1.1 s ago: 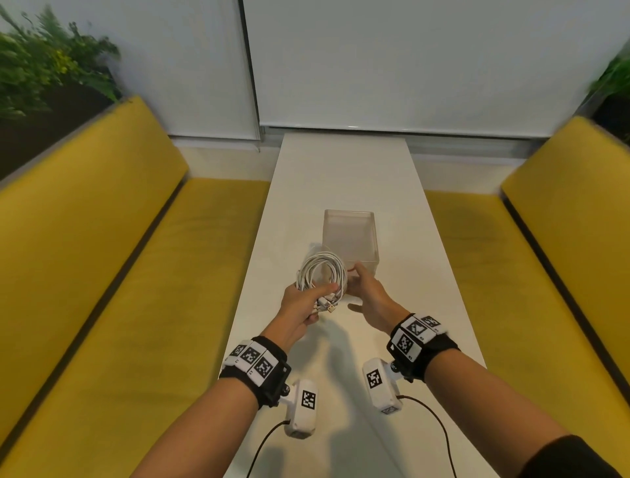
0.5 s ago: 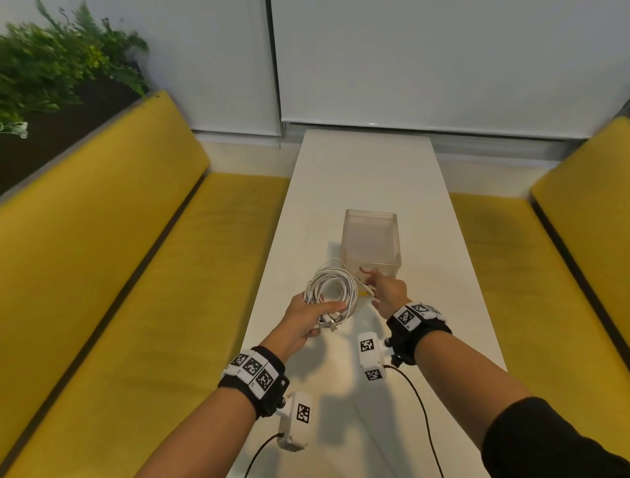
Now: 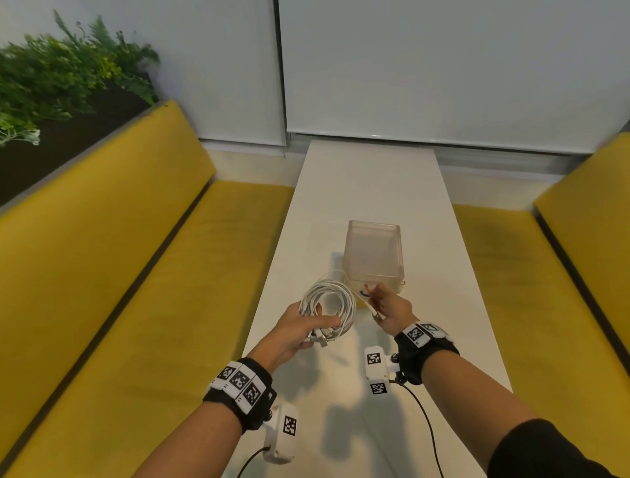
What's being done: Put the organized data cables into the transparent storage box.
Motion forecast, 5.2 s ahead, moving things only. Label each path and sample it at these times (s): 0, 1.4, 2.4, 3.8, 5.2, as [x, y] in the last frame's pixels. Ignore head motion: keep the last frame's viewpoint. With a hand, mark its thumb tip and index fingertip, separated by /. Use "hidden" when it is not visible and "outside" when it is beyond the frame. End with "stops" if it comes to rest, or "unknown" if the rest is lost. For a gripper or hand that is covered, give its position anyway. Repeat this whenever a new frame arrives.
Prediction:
coiled white data cables: [328, 306] [387, 300] [391, 295] [391, 294] [392, 286]
left hand: [340, 322]/[321, 317] [364, 295]/[375, 278] [373, 303]/[393, 281] [388, 290]/[371, 291] [377, 292]/[380, 290]
right hand: [369, 289]/[371, 293] [373, 316]/[374, 308] [380, 315]/[378, 308] [375, 314]/[376, 306] [372, 317]/[374, 313]

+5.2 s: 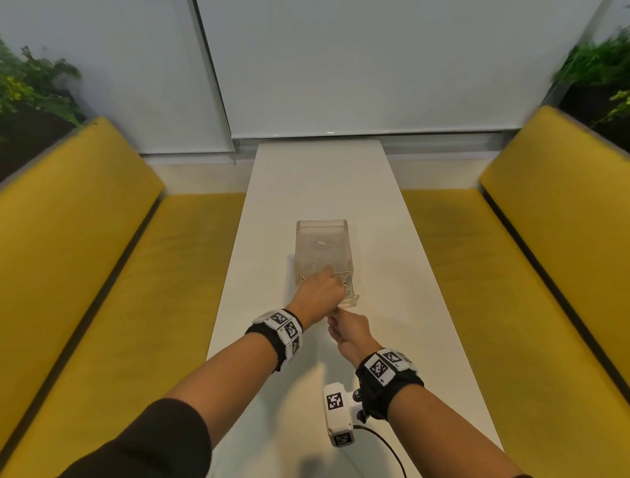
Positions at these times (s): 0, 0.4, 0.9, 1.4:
coiled white data cables: [343, 282] [337, 287] [336, 283] [329, 284]
left hand: [329, 290]/[332, 288] [326, 297]/[320, 303] [350, 294]/[331, 277] [322, 301]/[321, 294]

